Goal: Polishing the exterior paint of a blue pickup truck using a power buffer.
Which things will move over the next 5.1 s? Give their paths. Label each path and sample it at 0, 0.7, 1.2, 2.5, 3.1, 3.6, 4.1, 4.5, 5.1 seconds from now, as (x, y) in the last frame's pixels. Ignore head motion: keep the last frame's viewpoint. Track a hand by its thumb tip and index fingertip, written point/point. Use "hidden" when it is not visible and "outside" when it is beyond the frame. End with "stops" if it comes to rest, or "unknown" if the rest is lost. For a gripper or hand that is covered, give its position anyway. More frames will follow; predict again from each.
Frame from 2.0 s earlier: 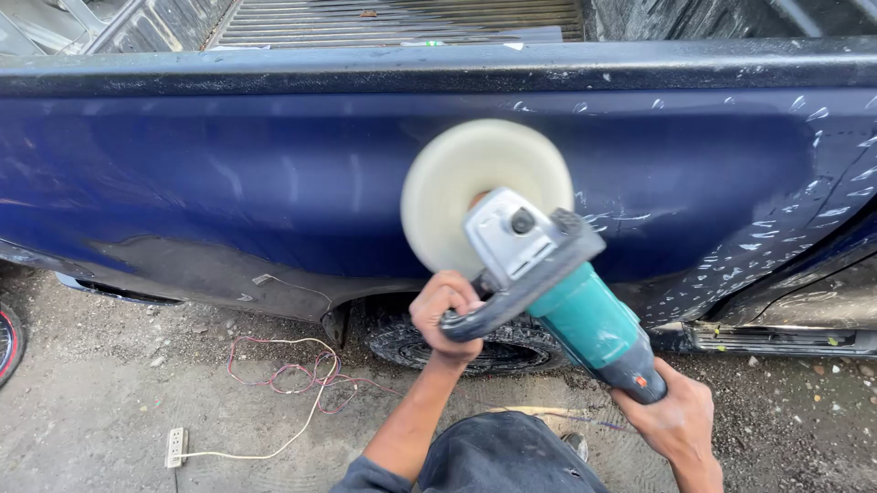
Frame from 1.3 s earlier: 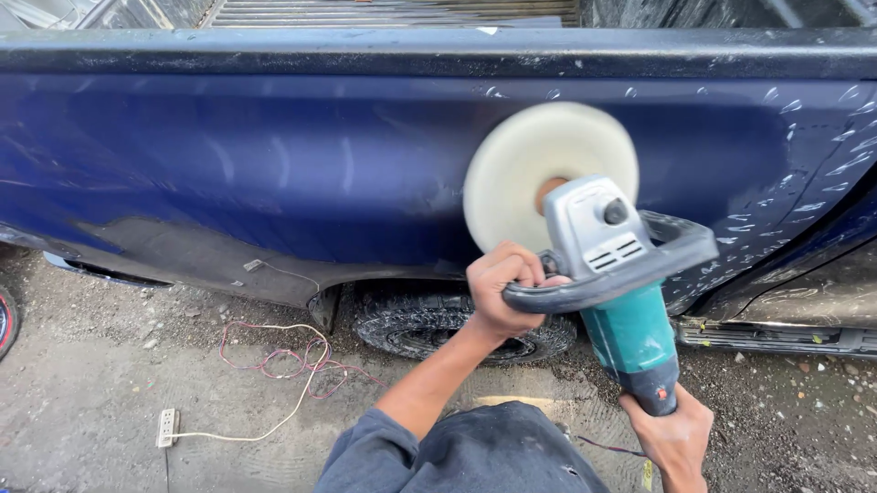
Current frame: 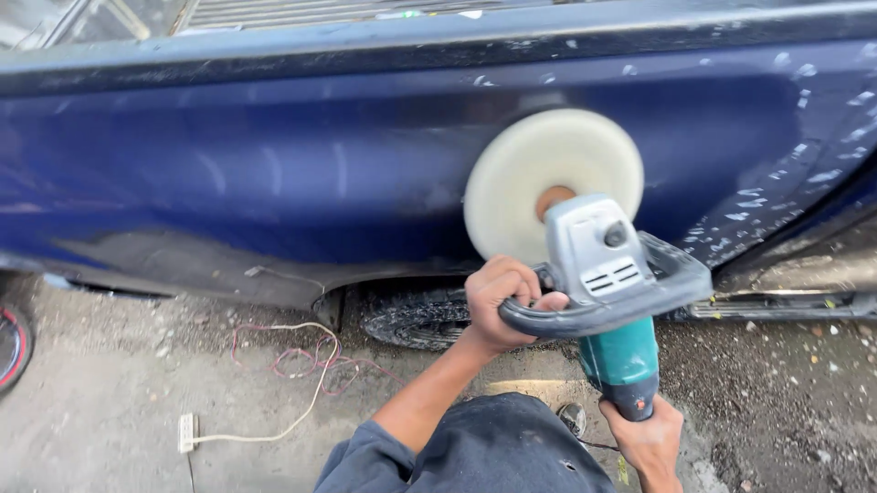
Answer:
left hand: (565, 294)/(513, 304) (379, 307)/(378, 318) (552, 285)/(517, 302) (310, 309)/(313, 323) (366, 286)/(351, 307) (598, 280)/(549, 293) (575, 275)/(528, 290) (365, 303)/(352, 314) (287, 353)/(285, 334)
right hand: (606, 401)/(624, 403) (540, 373)/(555, 348) (622, 401)/(641, 388) (488, 388)/(506, 361) (517, 369)/(532, 336) (632, 395)/(650, 394) (618, 388)/(638, 386) (503, 386)/(516, 361) (419, 390)/(434, 369)

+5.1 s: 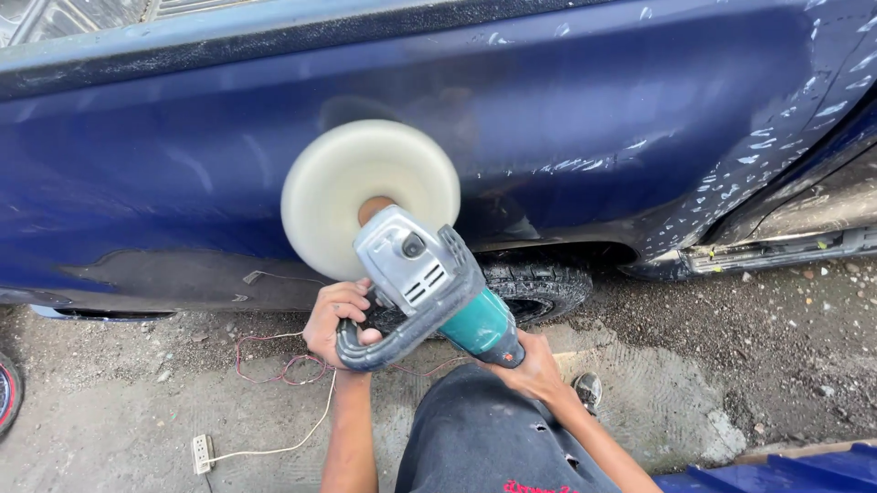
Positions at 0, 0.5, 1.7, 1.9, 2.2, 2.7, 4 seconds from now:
left hand: (380, 331)/(361, 317) (553, 313)/(509, 311) (561, 287)/(504, 294) (480, 283)/(444, 301) (429, 308)/(411, 313) (609, 318)/(552, 310) (686, 304)/(634, 298)
right hand: (482, 364)/(491, 342) (579, 377)/(584, 363) (575, 377)/(586, 373) (550, 376)/(561, 367) (534, 366)/(542, 353) (569, 362)/(597, 334) (616, 374)/(627, 357)

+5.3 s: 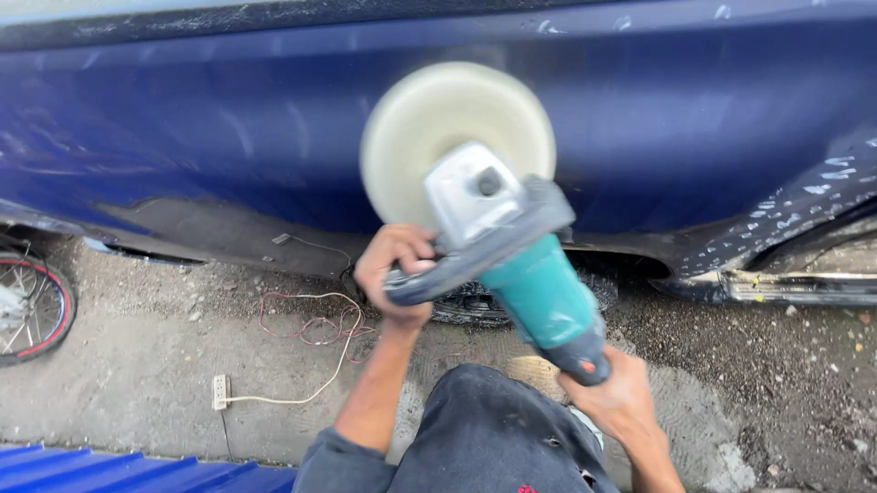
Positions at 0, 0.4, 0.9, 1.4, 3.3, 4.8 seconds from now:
left hand: (425, 271)/(416, 270) (550, 257)/(493, 260) (321, 253)/(322, 269) (374, 273)/(376, 251) (748, 158)/(716, 180) (568, 192)/(552, 201)
right hand: (564, 377)/(578, 363) (602, 383)/(622, 371) (494, 343)/(520, 341) (542, 337)/(557, 322) unknown

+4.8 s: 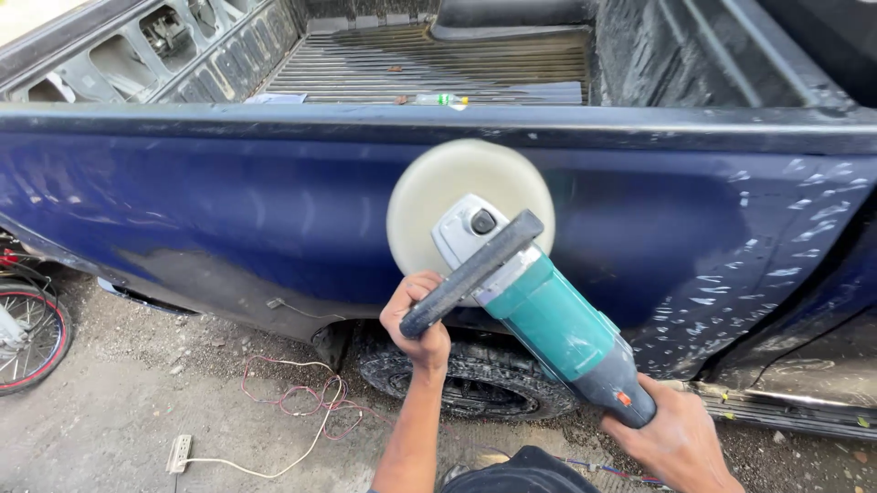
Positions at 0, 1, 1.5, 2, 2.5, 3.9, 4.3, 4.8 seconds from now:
left hand: (436, 299)/(432, 305) (649, 344)/(620, 355) (398, 332)/(402, 339) (454, 320)/(458, 326) (730, 351)/(708, 355) (655, 326)/(644, 330) (624, 320)/(609, 326) (830, 333)/(771, 334)
right hand: (603, 415)/(618, 390) (737, 465)/(754, 440) (568, 417)/(575, 383) (630, 426)/(636, 392) (853, 485)/(855, 462) (775, 473)/(777, 441) (744, 464)/(738, 432) outside/(808, 482)

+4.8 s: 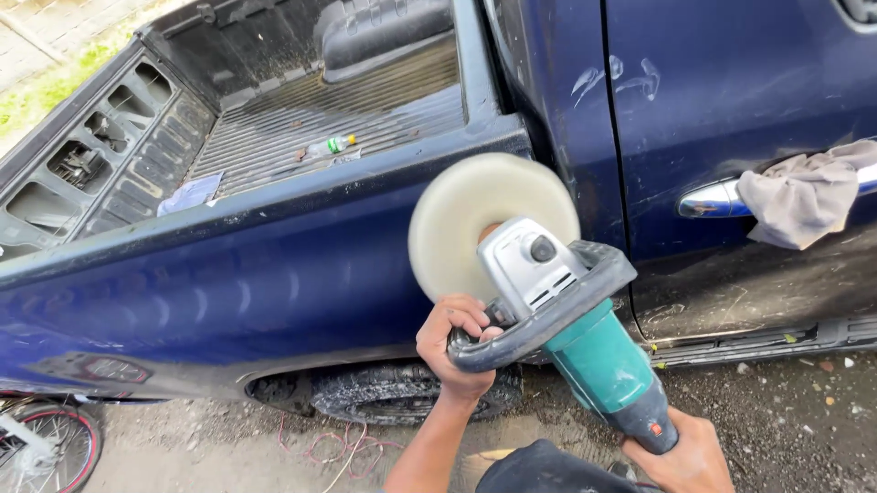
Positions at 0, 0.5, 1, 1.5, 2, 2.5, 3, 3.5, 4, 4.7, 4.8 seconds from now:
left hand: (499, 325)/(473, 336) (394, 361)/(393, 366) (430, 351)/(417, 358) (528, 385)/(490, 376) (508, 405)/(473, 395) (541, 374)/(498, 365) (479, 392)/(450, 391) (549, 349)/(509, 344) (460, 371)/(439, 366) (464, 384)/(448, 378) (487, 377)/(463, 369)
right hand: (624, 441)/(637, 424) (566, 444)/(573, 410) (578, 437)/(587, 416) (606, 435)/(618, 427) (596, 435)/(604, 419) (615, 419)/(625, 408) (591, 424)/(595, 403) (633, 415)/(650, 413) (604, 408)/(617, 396) (599, 416)/(606, 395) (602, 417)/(612, 401)

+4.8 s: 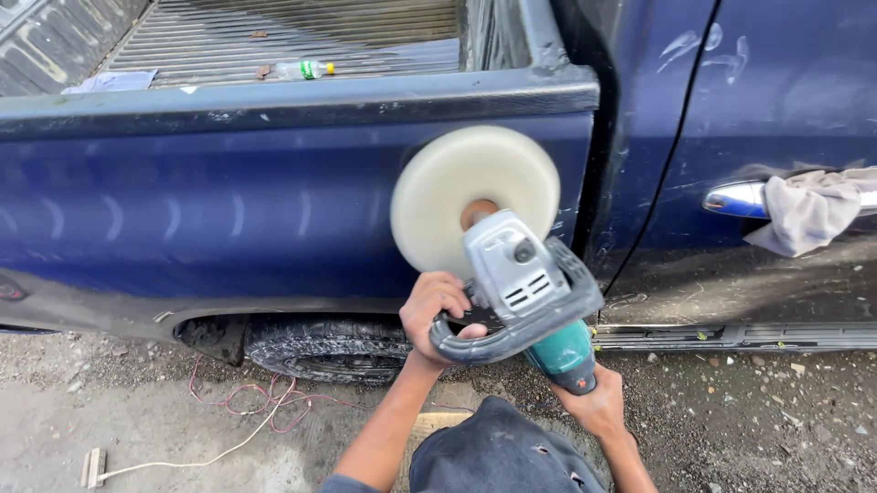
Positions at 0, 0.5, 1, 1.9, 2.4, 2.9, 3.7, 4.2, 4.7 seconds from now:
left hand: (488, 323)/(455, 313) (531, 308)/(489, 306) (546, 289)/(523, 298) (380, 330)/(371, 335) (464, 327)/(435, 319) (543, 326)/(493, 312) (354, 366)/(336, 347) (440, 357)/(405, 335) (518, 349)/(473, 328)
right hand: (555, 385)/(566, 372) (594, 411)/(604, 403) (637, 434)/(656, 421) (519, 390)/(524, 364) (539, 396)/(549, 381) (561, 391)/(573, 386) (453, 405)/(463, 391) (470, 410)/(479, 394) (511, 402)/(518, 383)

